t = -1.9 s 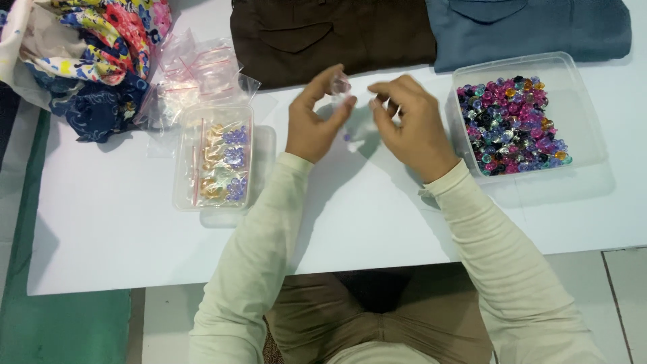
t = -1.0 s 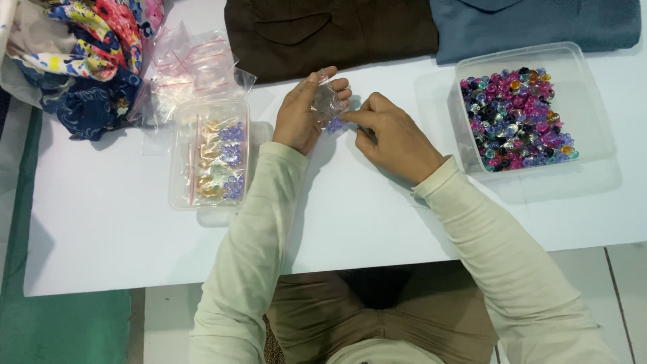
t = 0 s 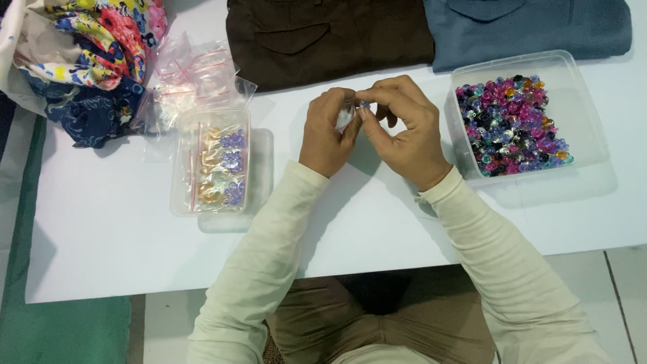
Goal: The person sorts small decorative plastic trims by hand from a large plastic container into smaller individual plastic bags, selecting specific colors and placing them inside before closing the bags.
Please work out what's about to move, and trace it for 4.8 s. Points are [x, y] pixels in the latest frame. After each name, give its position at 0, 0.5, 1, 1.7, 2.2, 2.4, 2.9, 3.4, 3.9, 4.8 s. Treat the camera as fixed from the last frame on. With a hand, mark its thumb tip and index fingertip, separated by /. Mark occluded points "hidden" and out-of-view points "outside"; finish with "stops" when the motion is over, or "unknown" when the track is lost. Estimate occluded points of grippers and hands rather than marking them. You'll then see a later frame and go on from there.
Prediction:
small clear zip bag of purple trims: [346, 113] [347, 112] [335, 116] [339, 123] [338, 121] [340, 120] [341, 120] [348, 115] [368, 98] [369, 92]
left hand: [363, 110]/[360, 102] [364, 104]/[363, 102] [321, 77]/[341, 82] [333, 83]/[352, 89] [325, 80]/[348, 87] [328, 81]/[350, 86] [328, 81]/[350, 86] [351, 88]/[359, 86] [359, 116]/[366, 103] [354, 120]/[356, 96]
right hand: [363, 108]/[357, 93] [376, 104]/[363, 84] [358, 144]/[338, 130] [347, 138]/[363, 149] [349, 141]/[342, 131] [344, 144]/[345, 136] [351, 137]/[347, 135] [351, 132]/[350, 130] [363, 119]/[364, 115] [370, 117]/[361, 103]

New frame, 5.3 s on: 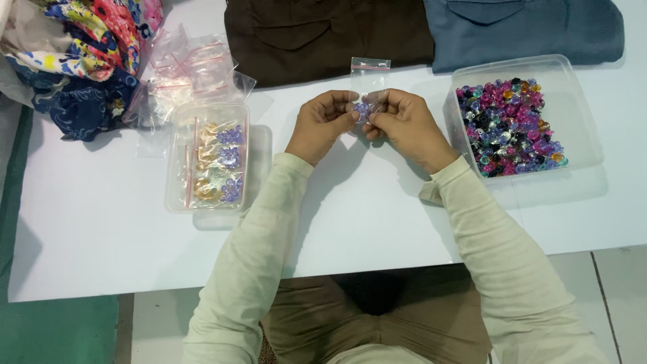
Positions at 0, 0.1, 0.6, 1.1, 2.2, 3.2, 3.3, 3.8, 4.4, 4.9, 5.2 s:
small clear zip bag of purple trims: [368, 93] [367, 94] [365, 107] [359, 104] [363, 127] [364, 134] [364, 135] [377, 135] [372, 135] [373, 137] [370, 142]
left hand: [359, 118]/[358, 98] [359, 116]/[358, 99] [353, 117]/[358, 104] [370, 119]/[354, 79] [356, 108]/[361, 93] [356, 114]/[356, 106] [357, 115]/[357, 106] [361, 117]/[361, 114] stops
right hand: [371, 119]/[364, 102] [369, 120]/[361, 109] [368, 98]/[368, 107] [366, 100]/[364, 100] [374, 105]/[374, 86] [371, 109]/[369, 98] [372, 111]/[369, 102] [375, 103]/[369, 103] [379, 105]/[365, 99] [370, 113]/[367, 109] [376, 112]/[373, 112]

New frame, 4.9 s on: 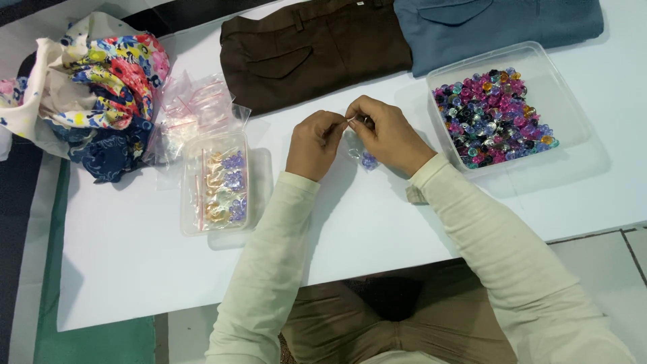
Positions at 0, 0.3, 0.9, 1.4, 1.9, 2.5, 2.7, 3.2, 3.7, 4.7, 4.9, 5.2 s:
small clear zip bag of purple trims: [360, 146] [357, 151] [341, 135] [346, 132] [350, 137] [349, 141] [351, 145] [355, 137] [222, 169] [228, 205] [228, 213] [222, 213]
left hand: [344, 125]/[345, 126] [347, 131]/[344, 127] [332, 129]/[326, 139] [329, 131]/[323, 134] [329, 124]/[330, 125] [326, 134]/[328, 137] [329, 139]/[331, 139] [349, 165]/[332, 134] [220, 194]/[202, 172] [209, 217]/[197, 219] [203, 226]/[198, 227] [268, 265]/[263, 284]
right hand: [353, 124]/[349, 120] [359, 122]/[356, 123] [358, 140]/[353, 141] [355, 131]/[349, 126] [352, 138]/[347, 130] [351, 146]/[347, 105] [348, 154]/[348, 122] [343, 150]/[346, 110] [252, 192]/[238, 157] [213, 239]/[228, 225] [219, 244]/[215, 221] [334, 235]/[338, 206]

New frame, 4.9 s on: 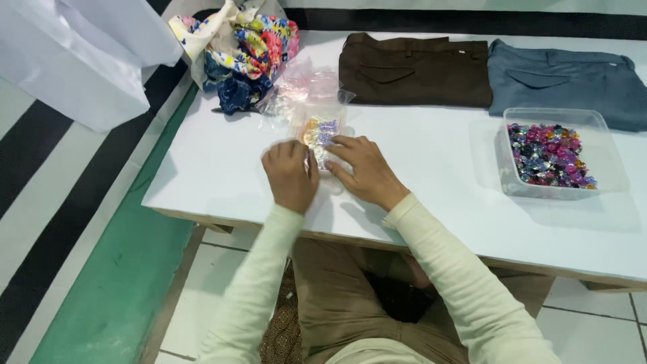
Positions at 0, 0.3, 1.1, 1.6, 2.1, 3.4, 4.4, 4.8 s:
left hand: [310, 154]/[306, 153] [346, 201]/[336, 214] [353, 198]/[345, 208] [459, 189]/[458, 182] [542, 152]/[550, 141] [554, 136]/[578, 127] [530, 154]/[534, 151] [533, 144]/[538, 142]
right hand: [326, 164]/[323, 151] [406, 196]/[414, 179] [436, 212]/[439, 198] [534, 168]/[527, 158] [576, 145]/[555, 140] outside/[639, 145] [580, 149]/[578, 139] [580, 148]/[571, 142]

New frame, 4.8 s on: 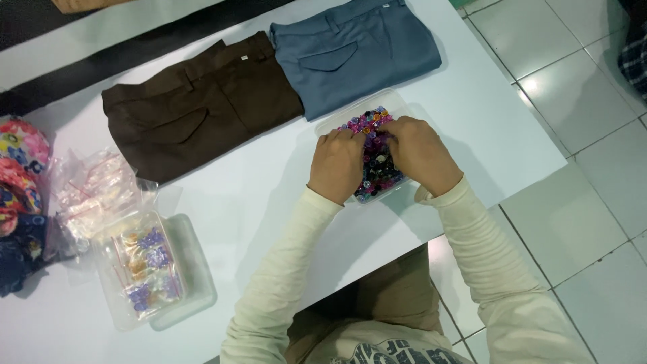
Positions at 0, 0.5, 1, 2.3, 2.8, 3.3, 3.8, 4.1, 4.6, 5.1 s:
left hand: [355, 152]/[358, 146] [353, 153]/[356, 150] [347, 158]/[352, 152] [365, 140]/[365, 131] [356, 148]/[358, 141] [352, 149]/[356, 141] [366, 169]/[367, 157] [355, 156]/[358, 145] [349, 149]/[351, 144] [346, 148]/[347, 142]
right hand: [392, 140]/[383, 134] [385, 140]/[379, 137] [387, 132]/[382, 128] [395, 134]/[386, 123] [390, 139]/[381, 133] [385, 130]/[376, 130] [384, 130]/[367, 122] [387, 141]/[369, 135] [384, 150]/[376, 144] [370, 171]/[369, 160]

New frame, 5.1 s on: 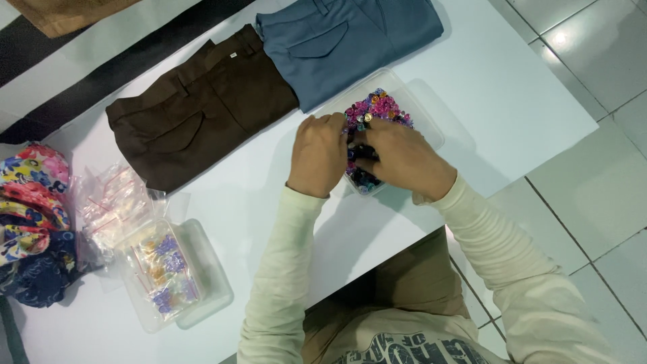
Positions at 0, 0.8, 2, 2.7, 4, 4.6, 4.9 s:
purple plastic trim: hidden hidden hidden [329, 140] [236, 184] [242, 181] [242, 181]
purple plastic trim: hidden hidden hidden [321, 134] [241, 176] [246, 173] [246, 173]
left hand: [341, 138]/[342, 132] [338, 144]/[342, 142] [341, 140]/[344, 131] [324, 149]/[326, 140] [238, 187]/[232, 180] [248, 204]/[226, 194] [288, 234]/[252, 219]
right hand: [365, 161]/[364, 149] [376, 146]/[372, 143] [372, 138]/[363, 130] [327, 143]/[315, 133] [242, 178]/[235, 177] [261, 186]/[251, 170] [297, 238]/[283, 216]

